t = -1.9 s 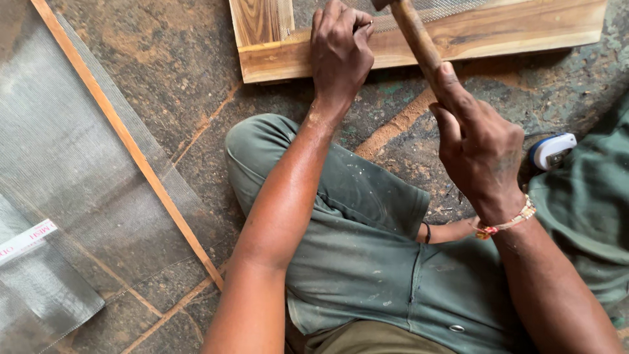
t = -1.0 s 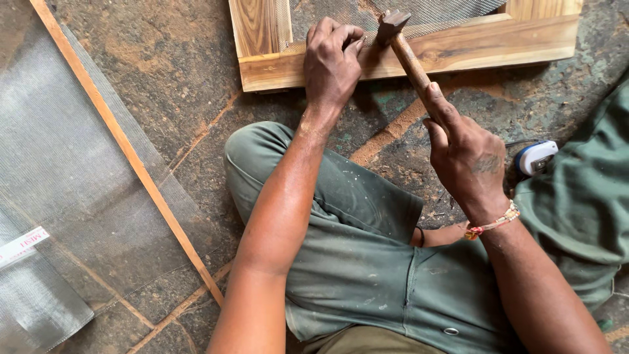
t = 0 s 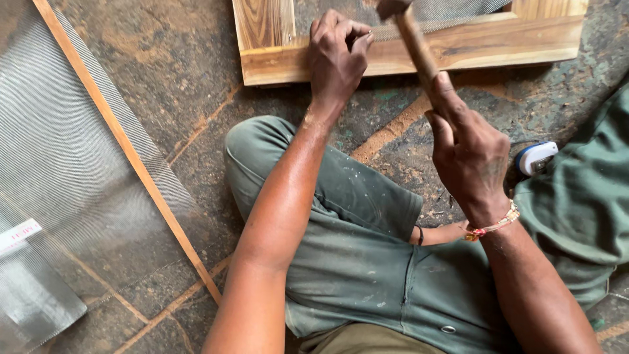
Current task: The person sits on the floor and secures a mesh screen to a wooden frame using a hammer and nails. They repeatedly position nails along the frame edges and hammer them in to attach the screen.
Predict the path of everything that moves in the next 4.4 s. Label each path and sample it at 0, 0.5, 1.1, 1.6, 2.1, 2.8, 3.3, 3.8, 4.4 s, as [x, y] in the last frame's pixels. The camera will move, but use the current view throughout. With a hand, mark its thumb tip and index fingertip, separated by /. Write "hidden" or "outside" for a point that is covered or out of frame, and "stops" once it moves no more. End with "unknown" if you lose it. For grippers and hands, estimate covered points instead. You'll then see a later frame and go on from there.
wooden-handled hammer: [427, 67] [420, 72] [422, 68] [418, 81] [421, 73] [410, 73] [418, 61] [413, 67] [410, 161]
left hand: [367, 34]/[362, 38] [367, 35]/[361, 36] [367, 34]/[360, 38] [359, 38]/[358, 29] [351, 33]/[356, 21] [346, 31]/[353, 16] [343, 24]/[346, 9] [344, 14]/outside outside
right hand: [425, 115]/[440, 78] [426, 118]/[436, 79] [428, 118]/[436, 78] [426, 124]/[431, 85] [429, 117]/[441, 80] [426, 115]/[433, 81] [426, 116]/[431, 75] [426, 117]/[429, 76] [418, 188]/[421, 152]

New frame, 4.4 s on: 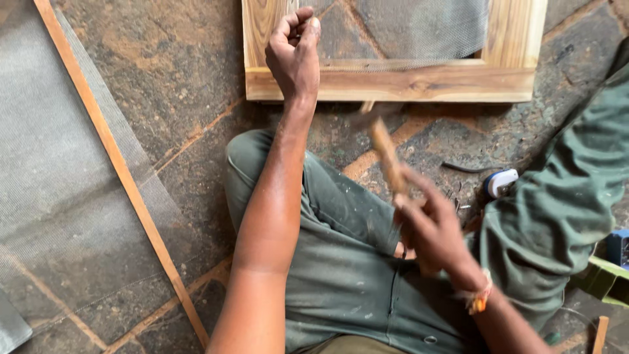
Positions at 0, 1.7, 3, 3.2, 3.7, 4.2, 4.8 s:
wooden-handled hammer: [395, 177] [391, 219] stops
small metal nail: hidden hidden hidden hidden hidden [444, 157] [400, 52]
left hand: [313, 18]/[312, 9] [388, 71]/[388, 51] [408, 76]/[405, 70] [406, 76]/[402, 72] [424, 107]/[422, 94] [440, 160]/[451, 152] [397, 59]/[397, 49]

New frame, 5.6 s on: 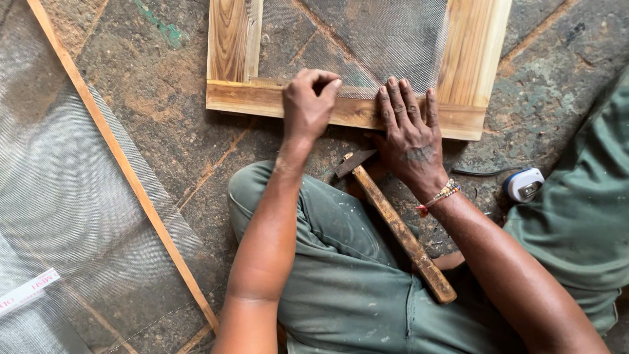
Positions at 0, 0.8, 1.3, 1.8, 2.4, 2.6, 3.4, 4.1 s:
wooden-handled hammer: [397, 226] [397, 226] [397, 226] [397, 226] [400, 188] [401, 133] [390, 127] [394, 132]
small metal nail: [340, 80] [352, 91] [352, 92] [354, 94] [353, 93] [351, 91] [350, 95] [340, 89]
left hand: [336, 81]/[333, 81] [350, 91]/[346, 90] [352, 91]/[347, 88] [352, 93]/[348, 91] [349, 92]/[345, 91] [348, 91]/[344, 92] [350, 90]/[342, 94] [333, 87]/[330, 83]
right hand: [367, 135]/[384, 88] [364, 135]/[382, 89] [363, 136]/[381, 90] [363, 140]/[380, 92] [391, 209]/[397, 181] [402, 165]/[410, 125] [401, 159]/[395, 124] [403, 165]/[396, 131]

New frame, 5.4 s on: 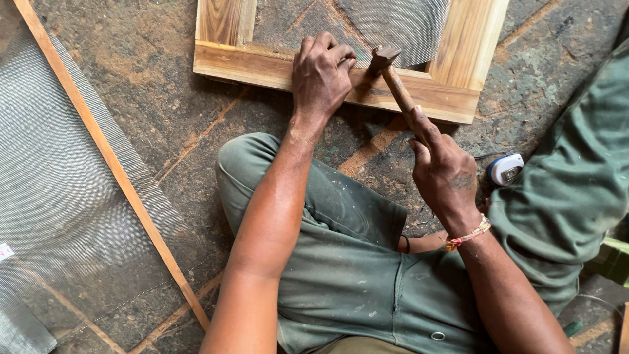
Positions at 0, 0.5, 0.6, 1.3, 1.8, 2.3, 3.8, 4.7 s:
wooden-handled hammer: [410, 110] [410, 111] [410, 112] [410, 114] [407, 111] [406, 110] [415, 84] [408, 97]
left hand: [351, 61]/[349, 56] [353, 60]/[350, 59] [353, 60]/[350, 59] [351, 59]/[348, 62] [350, 59]/[348, 61] [352, 56]/[348, 59] [363, 53]/[350, 47] [339, 59]/[341, 56]
right hand: [413, 145]/[418, 108] [413, 146]/[416, 107] [413, 146]/[416, 108] [416, 147]/[418, 112] [414, 145]/[414, 110] [412, 145]/[412, 109] [421, 125]/[427, 86] [418, 130]/[418, 92]

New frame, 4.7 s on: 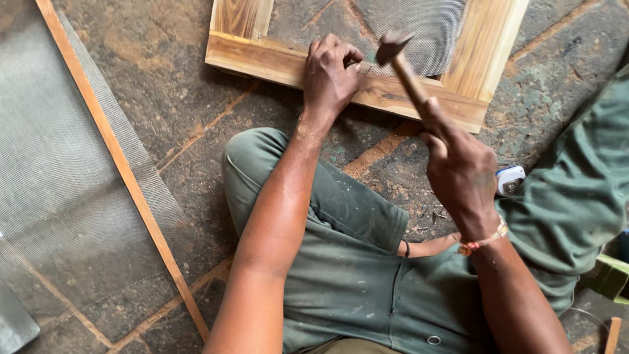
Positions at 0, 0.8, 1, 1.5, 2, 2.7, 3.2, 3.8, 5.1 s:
wooden-handled hammer: [423, 102] [406, 113] [424, 85] [432, 90] [414, 109] [399, 204] [429, 215] stops
wooden frame with mesh screen: [362, 39] [362, 39] [362, 39] [362, 39] [362, 39] [362, 39] [362, 39] outside outside
left hand: [351, 63]/[354, 59] [351, 60]/[355, 57] [351, 48]/[353, 45] [347, 28]/[347, 25] [347, 28]/[347, 27] [421, 98]/[429, 58] [418, 109]/[433, 86] [416, 105]/[432, 91] [405, 95]/[422, 90]
right hand: [427, 136]/[432, 99] [428, 139]/[426, 105] [439, 124]/[437, 84] [459, 107]/[448, 74] [444, 132]/[435, 94] [401, 208]/[404, 182] [446, 73]/[454, 38] [452, 51]/[473, 11] [568, 56]/[605, 59]

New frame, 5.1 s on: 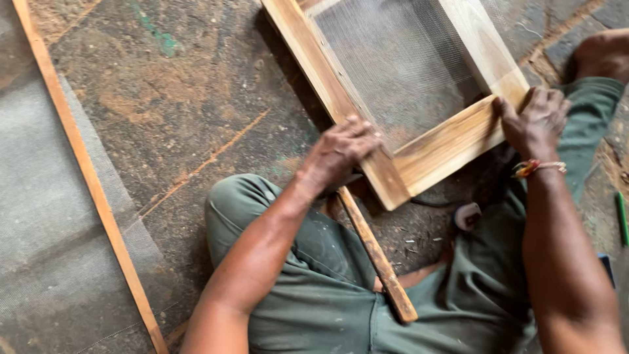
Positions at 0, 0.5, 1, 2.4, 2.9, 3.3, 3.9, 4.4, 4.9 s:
wooden frame with mesh screen: [398, 69] [410, 87] [424, 99] [430, 80] [430, 89] [447, 104] stops
left hand: [367, 142]/[381, 137] [325, 138]/[334, 109] [366, 141]/[319, 125] [367, 137]/[312, 113] [365, 138]/[312, 113] [362, 140]/[310, 112] [362, 131]/[317, 108] [443, 239]/[446, 234] [440, 239]/[442, 238]
right hand: [497, 103]/[527, 104] [480, 128]/[513, 124] [475, 101]/[475, 101] [454, 110]/[478, 91] [402, 137]/[390, 108] [370, 166]/[374, 127] [377, 191]/[377, 131] [394, 195]/[383, 143] [395, 200]/[388, 143]

